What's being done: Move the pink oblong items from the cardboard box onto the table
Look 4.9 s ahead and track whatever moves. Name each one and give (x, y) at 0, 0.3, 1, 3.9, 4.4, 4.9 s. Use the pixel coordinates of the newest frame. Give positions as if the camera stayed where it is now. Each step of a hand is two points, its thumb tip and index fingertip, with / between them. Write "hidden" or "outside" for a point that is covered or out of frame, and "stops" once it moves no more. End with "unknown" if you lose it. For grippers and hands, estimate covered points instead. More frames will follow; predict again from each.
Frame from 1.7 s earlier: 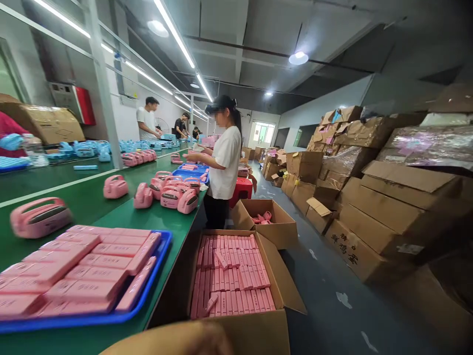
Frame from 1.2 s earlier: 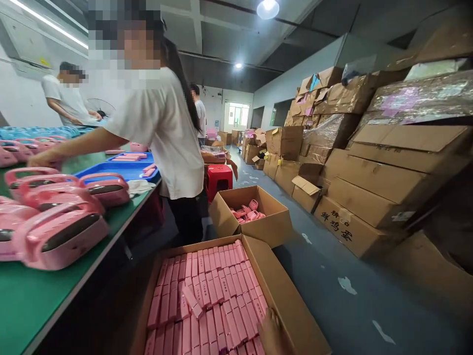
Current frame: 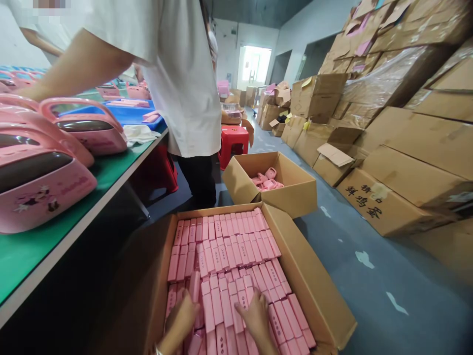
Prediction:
left hand: (194, 299)/(193, 296) (206, 290)/(205, 287) (221, 293)/(222, 286) unknown
right hand: (241, 303)/(251, 289) (238, 293)/(240, 292) (225, 294)/(228, 287) unknown

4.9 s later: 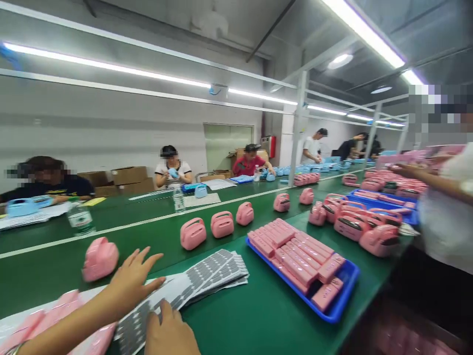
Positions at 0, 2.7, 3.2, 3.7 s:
left hand: (159, 278)/(157, 258) outside outside outside

